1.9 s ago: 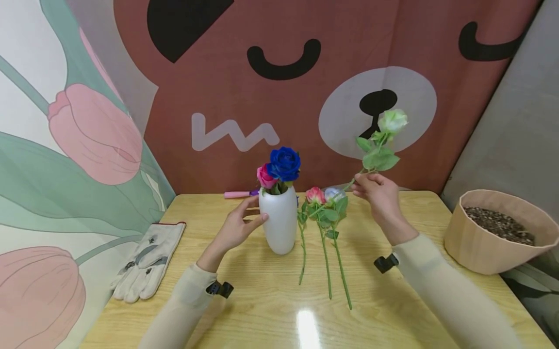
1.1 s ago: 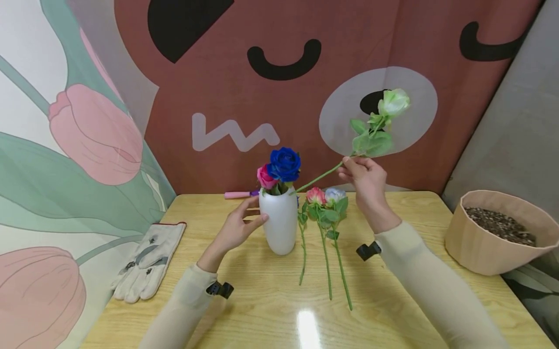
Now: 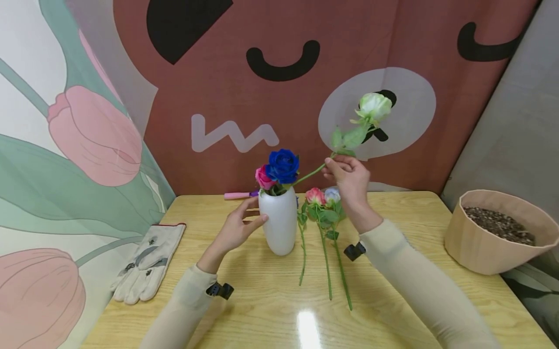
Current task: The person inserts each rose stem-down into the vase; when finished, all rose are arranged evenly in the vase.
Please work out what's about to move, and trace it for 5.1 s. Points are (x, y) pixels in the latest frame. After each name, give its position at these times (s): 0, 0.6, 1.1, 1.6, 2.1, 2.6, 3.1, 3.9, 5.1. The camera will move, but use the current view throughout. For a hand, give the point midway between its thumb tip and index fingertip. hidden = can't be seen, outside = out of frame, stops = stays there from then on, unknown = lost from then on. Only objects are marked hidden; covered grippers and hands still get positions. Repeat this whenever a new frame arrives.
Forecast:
pale green rose: (351, 140) (337, 139) (323, 144) (314, 144) (311, 146) (314, 146) (299, 148) stops
right hand: (332, 157) (321, 160) (306, 164) (300, 167) (296, 169) (300, 165) (294, 169) (295, 168) (312, 184)

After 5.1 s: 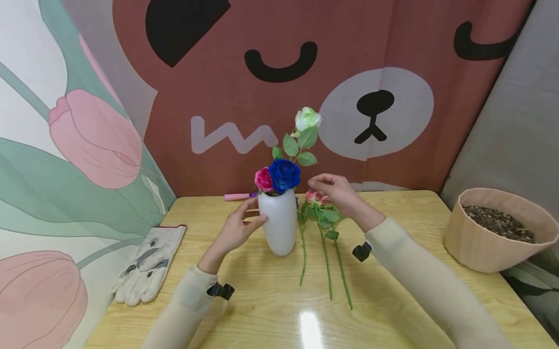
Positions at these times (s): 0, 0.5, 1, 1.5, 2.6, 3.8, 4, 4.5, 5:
pale blue rose: (333, 231) (333, 231) (333, 231) (333, 231) (332, 231) (338, 221) (341, 212) (345, 194) (353, 179)
right hand: (311, 184) (325, 203) (337, 216) (340, 231) (338, 244) (343, 225) (344, 217) (343, 204) (349, 189)

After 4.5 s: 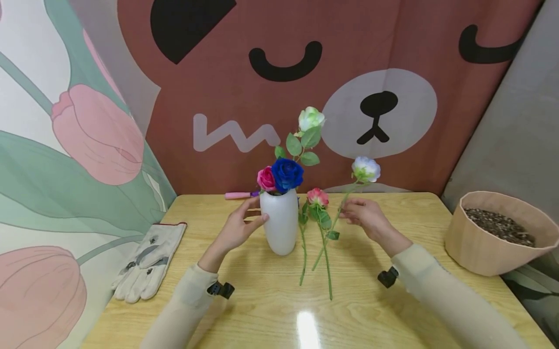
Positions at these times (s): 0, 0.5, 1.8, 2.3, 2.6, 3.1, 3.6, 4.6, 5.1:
pale blue rose: (348, 195) (359, 179) (372, 153) (375, 153) (376, 149) (353, 147) (350, 146) (340, 146) (337, 148)
right hand: (345, 204) (351, 189) (353, 160) (355, 158) (354, 156) (333, 158) (326, 160) (316, 167) (312, 169)

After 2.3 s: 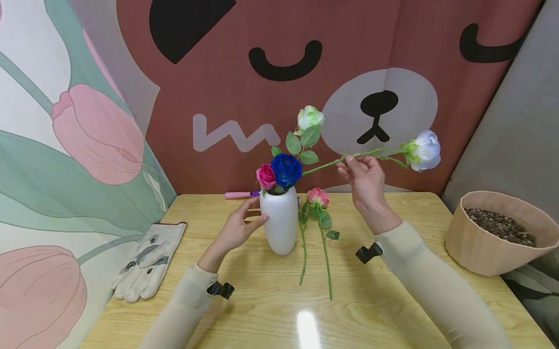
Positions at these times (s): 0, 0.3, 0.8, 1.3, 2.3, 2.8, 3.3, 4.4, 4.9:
pale blue rose: (375, 151) (375, 148) (352, 145) (349, 144) (339, 144) (336, 146) (311, 147) (310, 149) (308, 150)
right hand: (354, 156) (353, 154) (332, 157) (325, 158) (315, 166) (311, 167) (299, 174) stops

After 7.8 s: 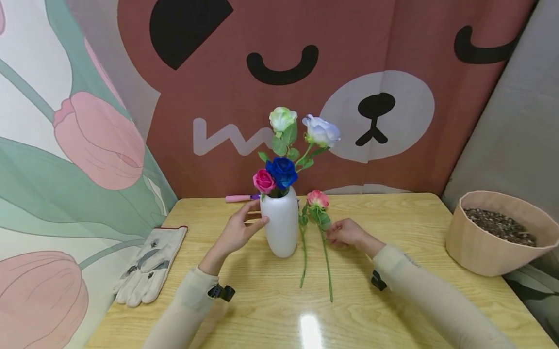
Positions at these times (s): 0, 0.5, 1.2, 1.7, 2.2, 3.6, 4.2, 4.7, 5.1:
coral pink rose: (321, 233) (322, 233) (323, 233) (324, 227) (331, 207) (371, 176) (377, 165) (375, 158) (373, 153)
right hand: (329, 237) (328, 240) (328, 239) (329, 233) (333, 217) (358, 184) (363, 173) (360, 166) (358, 161)

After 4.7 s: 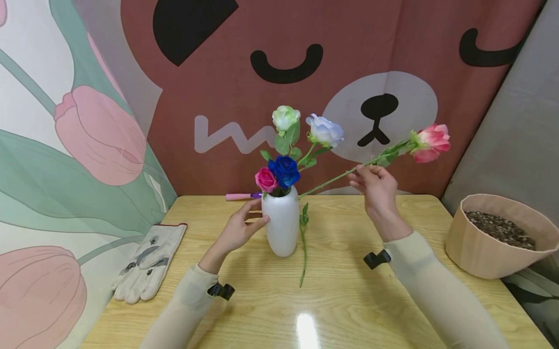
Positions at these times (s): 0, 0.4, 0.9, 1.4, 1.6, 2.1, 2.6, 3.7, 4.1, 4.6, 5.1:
coral pink rose: (379, 159) (377, 153) (365, 151) (352, 152) (351, 152) (348, 153) (347, 152) (337, 152) (326, 151) (327, 151) (311, 151)
right hand: (363, 166) (360, 162) (344, 163) (330, 166) (328, 166) (328, 167) (324, 166) (317, 168) (305, 174) (308, 170) (300, 173)

